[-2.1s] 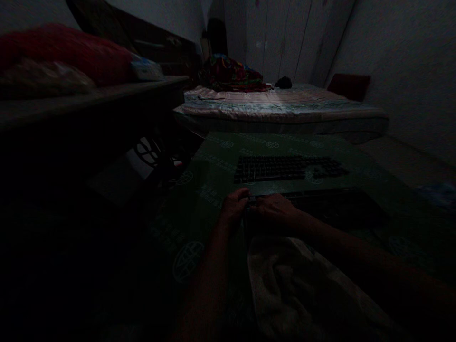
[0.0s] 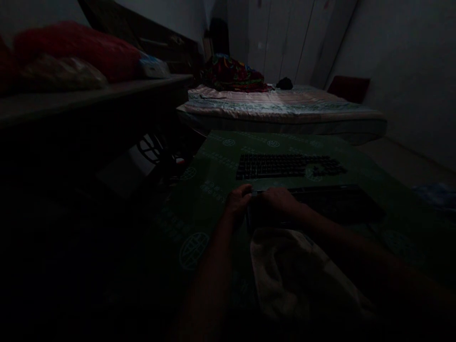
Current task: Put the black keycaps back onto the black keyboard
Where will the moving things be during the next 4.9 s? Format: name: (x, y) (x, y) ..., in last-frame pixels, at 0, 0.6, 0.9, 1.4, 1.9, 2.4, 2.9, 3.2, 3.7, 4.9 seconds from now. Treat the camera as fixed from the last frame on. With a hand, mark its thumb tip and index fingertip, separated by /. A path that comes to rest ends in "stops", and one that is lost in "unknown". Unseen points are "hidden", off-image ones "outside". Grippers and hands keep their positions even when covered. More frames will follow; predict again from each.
right hand: (264, 204)/(264, 204) (260, 205)/(260, 203) (264, 206)/(265, 205) (265, 208)/(265, 208) (262, 215)/(261, 216) (261, 214)/(259, 214) (263, 214)/(261, 216) (266, 213)/(264, 214) (273, 204)/(269, 203) unknown

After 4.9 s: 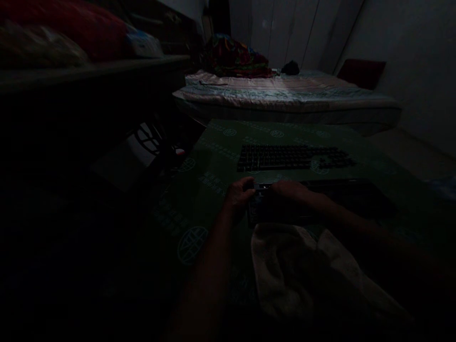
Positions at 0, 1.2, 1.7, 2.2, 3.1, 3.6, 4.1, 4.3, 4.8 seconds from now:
small blue cleaning cloth: hidden hidden hidden hidden (293, 250) (293, 253) (291, 253) (293, 253) (293, 227)

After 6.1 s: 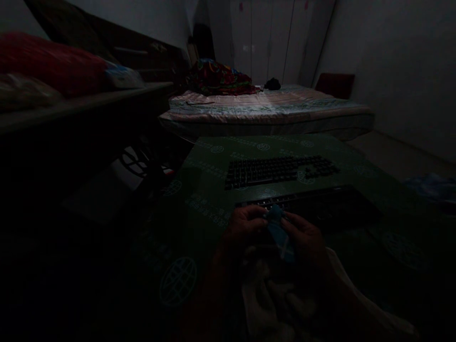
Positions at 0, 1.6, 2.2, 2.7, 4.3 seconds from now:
small blue cleaning cloth: (279, 233) (284, 244) (280, 221) (264, 209) (247, 209)
left hand: (269, 224)/(269, 217) (275, 235)/(282, 221) (275, 224)/(277, 209) (264, 218)/(263, 206) (238, 209)/(242, 204)

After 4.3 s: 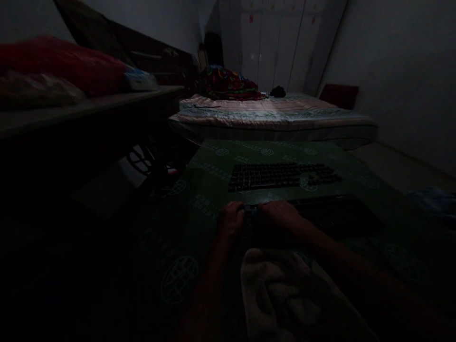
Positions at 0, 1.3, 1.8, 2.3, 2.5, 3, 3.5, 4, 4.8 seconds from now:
small blue cleaning cloth: (251, 211) hidden hidden hidden hidden (263, 211) (257, 212) (258, 213) (252, 212)
right hand: (265, 216)/(264, 214) (255, 210)/(254, 214) (255, 210)/(253, 215) (256, 212)/(256, 215) (261, 212)/(260, 214) (270, 215)/(270, 213) (265, 217)/(266, 218) (264, 215)/(266, 215) (257, 216)/(259, 214)

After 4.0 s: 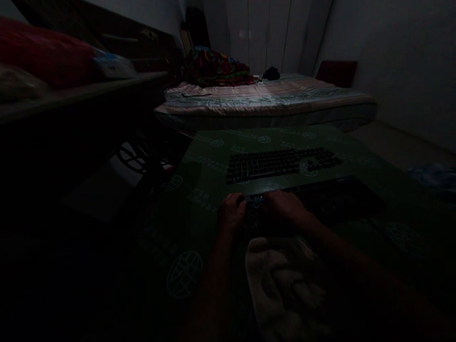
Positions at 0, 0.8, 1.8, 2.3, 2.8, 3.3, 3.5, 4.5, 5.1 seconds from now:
small blue cleaning cloth: (257, 203) (251, 203) (250, 203) (246, 199) (251, 200) (256, 201) (251, 204) (246, 204) (246, 209)
right hand: (264, 205)/(265, 205) (256, 206)/(259, 204) (255, 208)/(257, 207) (253, 202)/(252, 204) (252, 203)/(251, 205) (262, 202)/(265, 203) (257, 206)/(260, 207) (254, 209)/(256, 210) (255, 214)/(257, 216)

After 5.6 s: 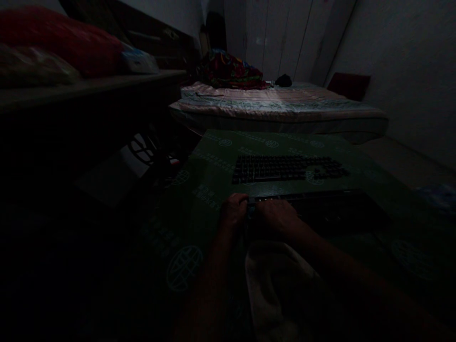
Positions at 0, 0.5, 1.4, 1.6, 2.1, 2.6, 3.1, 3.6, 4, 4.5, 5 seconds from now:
right hand: (262, 215)/(263, 217) (263, 218)/(263, 219) (267, 210)/(268, 210) (267, 210)/(268, 209) (265, 206)/(269, 207) (266, 211)/(268, 212) (265, 210)/(268, 211) (264, 208)/(269, 208) (264, 210)/(267, 211) (258, 208)/(262, 209) (260, 209)/(262, 210)

